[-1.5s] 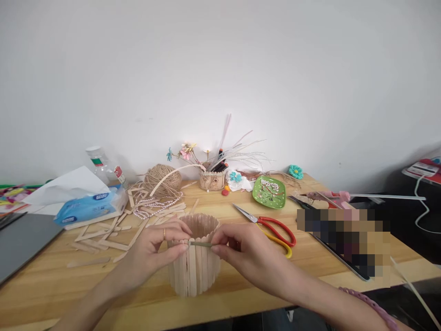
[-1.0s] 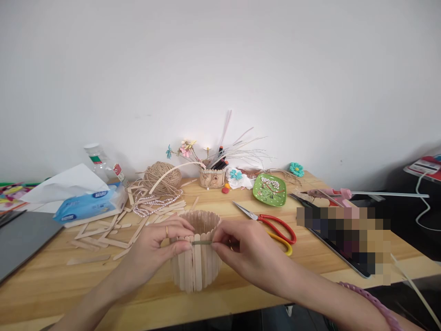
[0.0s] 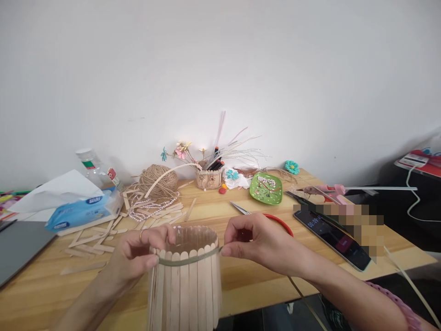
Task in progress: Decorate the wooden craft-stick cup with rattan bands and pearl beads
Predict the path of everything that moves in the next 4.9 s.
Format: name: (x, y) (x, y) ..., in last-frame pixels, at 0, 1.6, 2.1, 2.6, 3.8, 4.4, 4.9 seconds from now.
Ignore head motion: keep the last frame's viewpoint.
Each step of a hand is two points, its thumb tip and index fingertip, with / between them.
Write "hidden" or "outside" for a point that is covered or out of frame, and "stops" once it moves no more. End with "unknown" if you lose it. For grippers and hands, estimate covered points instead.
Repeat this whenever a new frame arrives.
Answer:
wooden craft-stick cup: (185, 283) (204, 220) (205, 217) (213, 215) (254, 209) stops
long greenish rattan strip: (189, 260) (246, 256) (254, 260) (253, 265) (280, 233) (271, 234) (271, 233)
pink hot glue gun: (334, 193) (340, 198) hidden hidden (308, 196) (304, 195) (304, 194)
left hand: (159, 258)/(161, 260) (197, 234)/(206, 231) (206, 235)/(221, 232) (211, 224)/(223, 228) (245, 211)/(251, 215) (246, 217)/(256, 218) (246, 218)/(257, 217)
right hand: (216, 257)/(228, 254) (351, 195)/(356, 196) unknown

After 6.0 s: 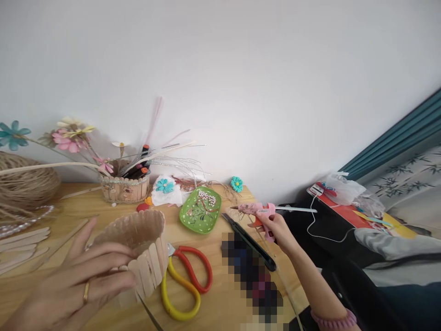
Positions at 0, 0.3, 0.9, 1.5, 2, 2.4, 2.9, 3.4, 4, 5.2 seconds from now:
wooden craft-stick cup: (136, 253) (134, 253) (134, 253) (134, 252) (128, 252) (126, 248) (101, 264) (75, 276) (75, 275) (80, 282)
long greenish rattan strip: (150, 313) (150, 315) (155, 322) (156, 321) (158, 328) (135, 285) (124, 254) (108, 254) (107, 245) (105, 255)
pink hot glue gun: (259, 211) (260, 209) (267, 212) (265, 220) stops
left hand: (106, 269)/(135, 279) (105, 268)/(135, 279) (103, 267)/(134, 282) (106, 270)/(134, 282) (111, 266)/(134, 282) (115, 269)/(128, 280) (94, 256)/(108, 249) (86, 248)/(93, 260) (88, 248)/(89, 261) (83, 259)/(103, 260)
right hand: (256, 211)/(254, 216) (254, 209)/(253, 219) (265, 215)/(264, 226) (263, 224)/(267, 233) (271, 246)/(273, 249) (140, 296)/(129, 293) (139, 257)/(127, 261) (125, 249)/(130, 255) (128, 242)/(130, 251) (124, 253)/(126, 263)

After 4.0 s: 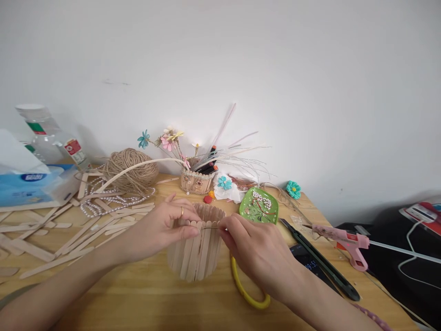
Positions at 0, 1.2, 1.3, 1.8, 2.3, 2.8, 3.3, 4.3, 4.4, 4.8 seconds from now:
wooden craft-stick cup: (195, 245) (199, 250) (199, 250) (202, 250) (203, 250) (202, 249) (202, 248) (202, 251) (202, 251) (203, 243)
long greenish rattan strip: (211, 228) (210, 235) (210, 235) (218, 241) (217, 239) (216, 239) (228, 239) (211, 238) stops
left hand: (202, 227)/(198, 237) (199, 235)/(208, 239) (199, 233)/(209, 239) (200, 232)/(211, 237) (201, 233)/(211, 238) (201, 234)/(211, 239) (201, 231)/(209, 237) (200, 237)/(208, 240) (200, 234)/(207, 240) (203, 233)/(209, 245)
right hand: (227, 229)/(226, 237) (223, 238)/(227, 246) (223, 239)/(225, 247) (231, 245)/(235, 255) (232, 243)/(232, 250) (228, 242)/(232, 253) (237, 241)/(240, 249) (222, 238)/(226, 244) stops

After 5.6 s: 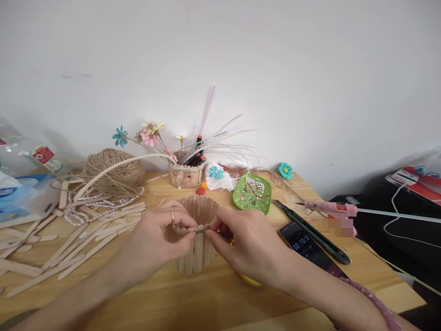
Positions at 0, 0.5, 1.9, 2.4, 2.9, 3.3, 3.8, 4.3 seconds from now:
wooden craft-stick cup: (195, 237) (189, 253) (190, 268) (199, 269) (199, 258) (196, 256) stops
long greenish rattan strip: (200, 230) (201, 231) (207, 240) (204, 241) (205, 234) (203, 233) stops
left hand: (192, 230)/(197, 235) (184, 227)/(184, 232) (192, 233)/(183, 241) (187, 224)/(196, 234) (189, 217)/(187, 231) (163, 183)/(164, 210) (165, 202)/(186, 204) (198, 255)/(202, 226)
right hand: (211, 230)/(214, 233) (217, 233)/(222, 237) (214, 242)/(219, 238) (216, 239)/(222, 237) (215, 233)/(223, 234) (214, 234)/(221, 235) (216, 234)/(221, 236) (211, 235)/(218, 236)

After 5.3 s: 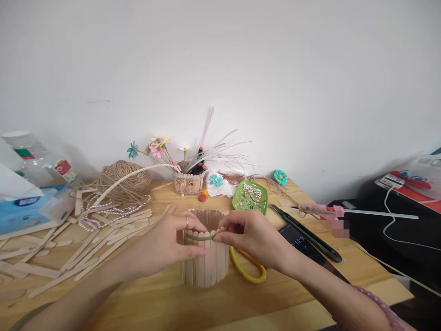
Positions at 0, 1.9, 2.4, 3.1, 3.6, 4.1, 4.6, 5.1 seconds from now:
wooden craft-stick cup: (205, 250) (197, 229) (200, 230) (208, 207) (236, 210) (243, 212) stops
long greenish rattan strip: (201, 237) (217, 295) (224, 298) (276, 280) (290, 283) stops
pink hot glue gun: (326, 213) (326, 213) (323, 224) (313, 256) (307, 249) stops
left hand: (207, 250)/(207, 238) (181, 234)/(193, 233) (181, 234)/(193, 242) (203, 240)/(211, 241) (230, 238)/(237, 241) (235, 239)/(243, 241) stops
right hand: (213, 237)/(218, 239) (349, 239)/(355, 233) unknown

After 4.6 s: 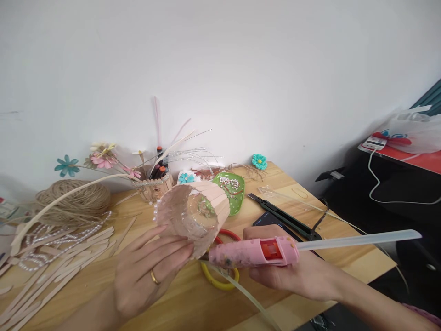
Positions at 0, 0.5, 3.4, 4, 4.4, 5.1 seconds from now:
wooden craft-stick cup: (193, 216) (193, 216) hidden hidden (151, 248) (128, 282)
long greenish rattan strip: (245, 292) (245, 293) hidden hidden (223, 290) (132, 267)
pink hot glue gun: (255, 253) (256, 253) (296, 181) (305, 198) stops
right hand: (248, 272)/(238, 271) (256, 275)/(262, 273) (287, 185)/(287, 190) (297, 202)/(296, 204) (322, 205)/(330, 204) (157, 267)/(160, 270)

